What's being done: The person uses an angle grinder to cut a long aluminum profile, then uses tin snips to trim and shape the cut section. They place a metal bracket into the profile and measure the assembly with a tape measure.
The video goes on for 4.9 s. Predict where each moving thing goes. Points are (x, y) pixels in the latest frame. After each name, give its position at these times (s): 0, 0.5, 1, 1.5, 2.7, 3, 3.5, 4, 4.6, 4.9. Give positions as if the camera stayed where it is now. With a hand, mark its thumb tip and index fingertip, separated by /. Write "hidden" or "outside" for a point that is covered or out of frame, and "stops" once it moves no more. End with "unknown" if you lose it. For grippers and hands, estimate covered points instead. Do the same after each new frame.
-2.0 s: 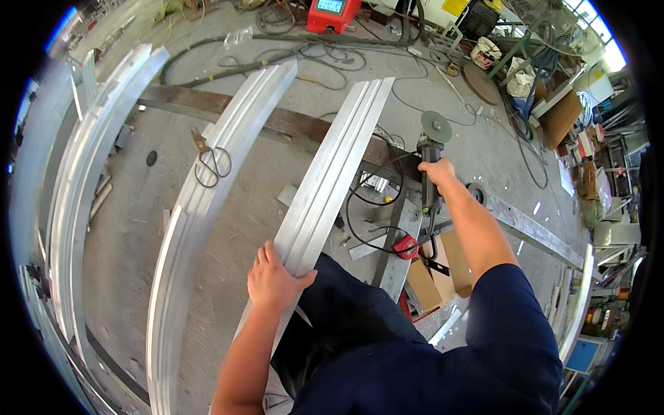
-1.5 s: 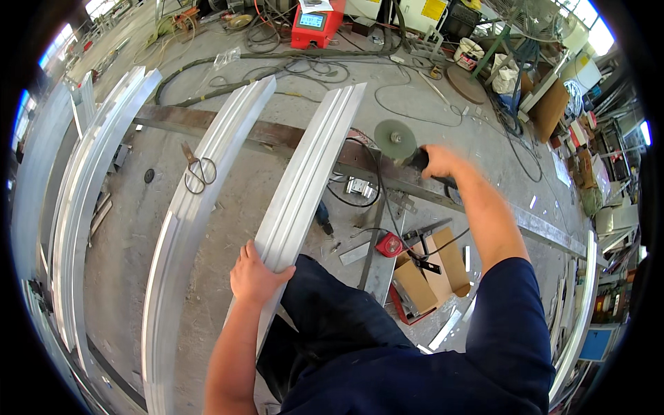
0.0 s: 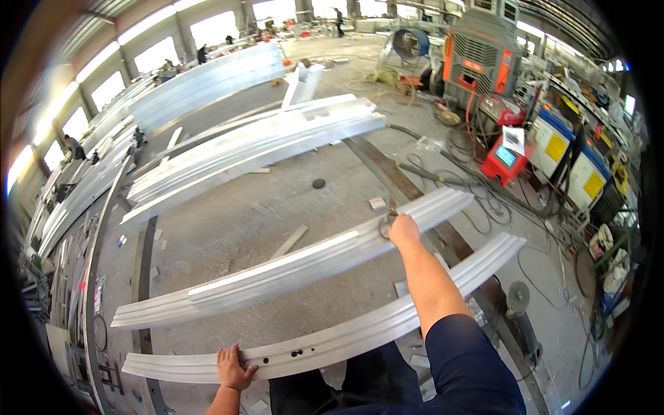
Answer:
metal tin snips with loop handles: (390, 220) (405, 250) (441, 348) (427, 312) (324, 363) (325, 362) (323, 361) (323, 363) (324, 364) (314, 369)
aluminum profile with holes and slot: (327, 348) (324, 343) (335, 337) (322, 310) (297, 334) (298, 337) stops
left hand: (258, 367)/(234, 346) (266, 374)/(241, 345) (234, 384)/(219, 344) (236, 365)/(223, 330) (249, 359)/(229, 343) (250, 360)/(229, 345) (249, 360)/(231, 350) (250, 361)/(232, 347) (251, 360)/(232, 350) (251, 363)/(234, 356)
right hand: (387, 225)/(398, 221) (399, 257)/(405, 266) (431, 338)/(431, 348) (415, 300)/(424, 311) (341, 344)/(320, 374) (343, 345)/(322, 374) (340, 343)/(322, 370) (348, 347)/(324, 376) (347, 347)/(322, 374) (340, 351)/(312, 375)

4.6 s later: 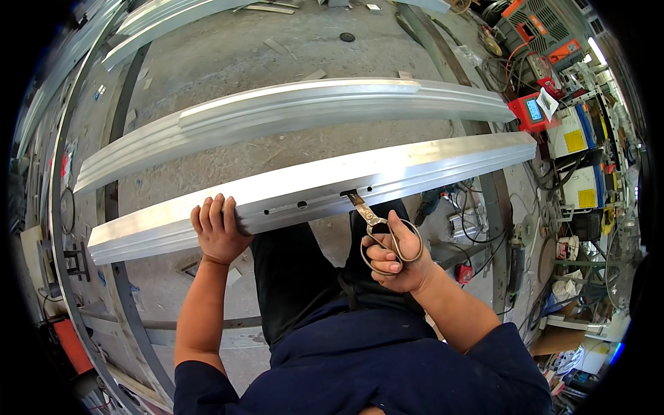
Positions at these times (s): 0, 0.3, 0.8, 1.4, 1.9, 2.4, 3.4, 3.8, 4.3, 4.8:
metal tin snips with loop handles: (379, 228) (368, 234) (361, 233) (364, 232) (383, 206) (365, 196) (352, 194) (359, 204) (365, 195) (353, 193)
aluminum profile with holes and slot: (321, 191) (321, 193) (317, 201) (317, 197) (318, 174) stops
left hand: (248, 216)/(229, 199) (248, 220)/(229, 209) (247, 229)/(235, 222) (242, 225)/(231, 211) (246, 210)/(229, 170) (245, 209)/(228, 163) (246, 210)/(226, 169) stops
right hand: (392, 211)/(360, 243) (388, 214)/(348, 243) (379, 211)/(348, 240) (379, 212)/(355, 249) (400, 195)/(372, 231) (382, 182)/(352, 208) (354, 180)/(341, 200) (360, 194)/(344, 216) (374, 175)/(349, 207) (361, 175)/(340, 206)

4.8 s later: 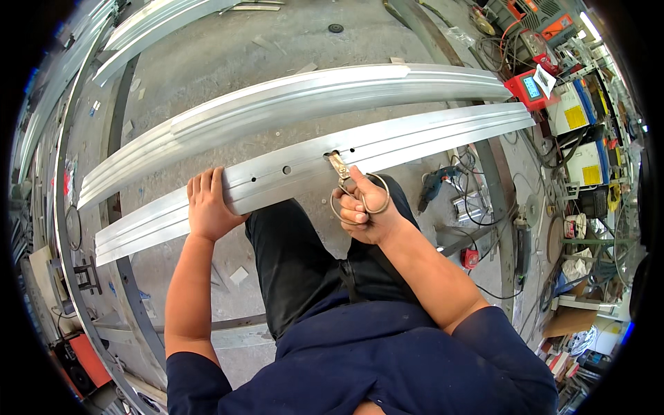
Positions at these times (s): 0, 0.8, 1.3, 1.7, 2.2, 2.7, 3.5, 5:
metal tin snips with loop handles: (349, 183) (416, 172) (406, 198) (415, 207) (380, 216) (361, 202) (356, 198) (361, 188)
left hand: (244, 205)/(222, 168) (244, 206)/(225, 163) (238, 206)/(235, 180) (231, 217)/(229, 184) (239, 211)/(230, 179) (234, 197)/(230, 169) stops
right hand: (355, 164)/(337, 196) (395, 190)/(400, 187) (402, 201)/(397, 213) (430, 198)/(394, 224) (394, 201)/(363, 238) (371, 179)/(344, 216) (361, 176)/(341, 212) (349, 190)/(351, 206)

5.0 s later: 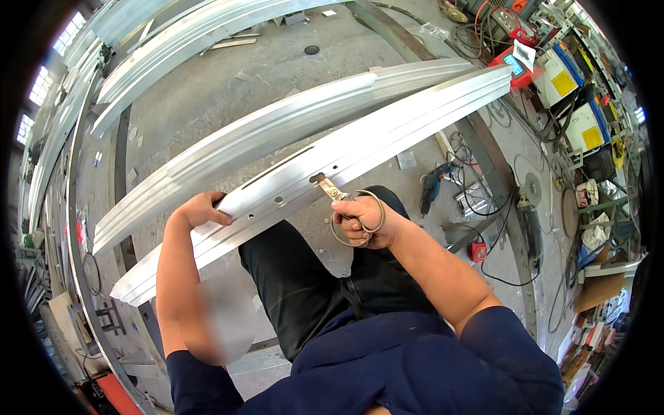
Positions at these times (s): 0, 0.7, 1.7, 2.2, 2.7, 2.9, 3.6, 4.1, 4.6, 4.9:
metal tin snips with loop handles: (344, 202) (339, 204) (346, 215) (310, 222) (310, 215) (316, 212) (318, 203) (341, 215) (344, 231) (358, 223)
aluminum profile with holes and slot: (298, 181) (286, 187) (266, 200) stops
left hand: (230, 225)/(227, 200) (227, 230)/(223, 204) (223, 250)/(198, 210) (222, 247)/(197, 211) (222, 248)/(197, 211) (222, 247)/(198, 211) (221, 247)/(197, 211) (222, 247)/(197, 209) (263, 251)/(248, 235) (231, 231)/(207, 212)
right hand: (333, 206)/(338, 221) (335, 210)/(354, 223) (337, 231)/(341, 238) (324, 198)/(301, 244) (315, 192)/(302, 234) (320, 192)/(314, 232) (318, 184)/(318, 224) (352, 191)/(329, 241) (343, 236)/(345, 248) (354, 230)/(356, 240)

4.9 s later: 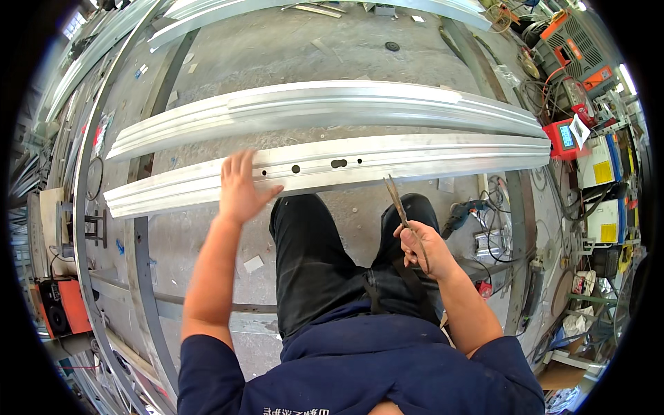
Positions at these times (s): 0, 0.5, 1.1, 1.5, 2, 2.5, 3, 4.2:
metal tin snips with loop handles: (406, 223) (407, 232) (404, 244) (418, 247) (416, 245) (425, 244) (413, 246) (417, 249)
aluminum profile with holes and slot: (319, 166) (323, 182) (328, 213) (325, 234) (325, 231) (327, 236) stops
left hand: (271, 187)/(254, 158) (266, 214)/(244, 171) (260, 232)/(252, 207) (263, 260)/(260, 245) (264, 255)/(259, 243) (267, 258)/(261, 248) stops
right hand: (403, 228)/(395, 238) (404, 238)/(395, 246) (418, 239)/(385, 266) (433, 245)/(396, 270) (424, 247)/(401, 264) (426, 251)/(411, 260) (409, 268)/(431, 250) (414, 265)/(436, 254)

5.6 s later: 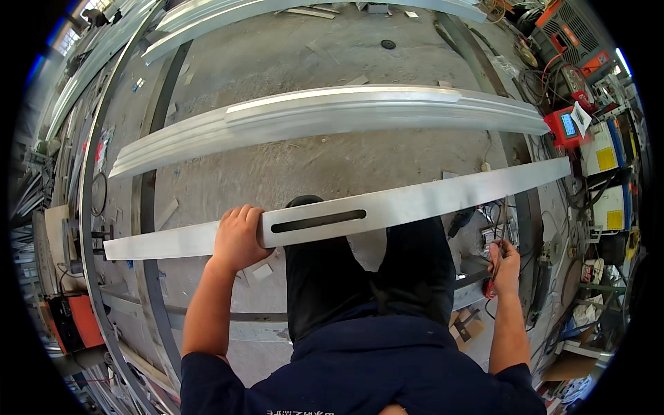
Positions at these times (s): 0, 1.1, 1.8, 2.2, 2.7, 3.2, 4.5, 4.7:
aluminum profile with holes and slot: (325, 219) (331, 232) (329, 203) (330, 209) (330, 211) (329, 209) (339, 217) (339, 217)
left hand: (268, 243)/(263, 215) (263, 262)/(256, 241) (230, 198)/(213, 194) (227, 200)/(213, 197) stops
right hand: (486, 251)/(490, 248) (497, 206)/(481, 201) (494, 190)/(475, 185) (497, 195)/(480, 188) stops

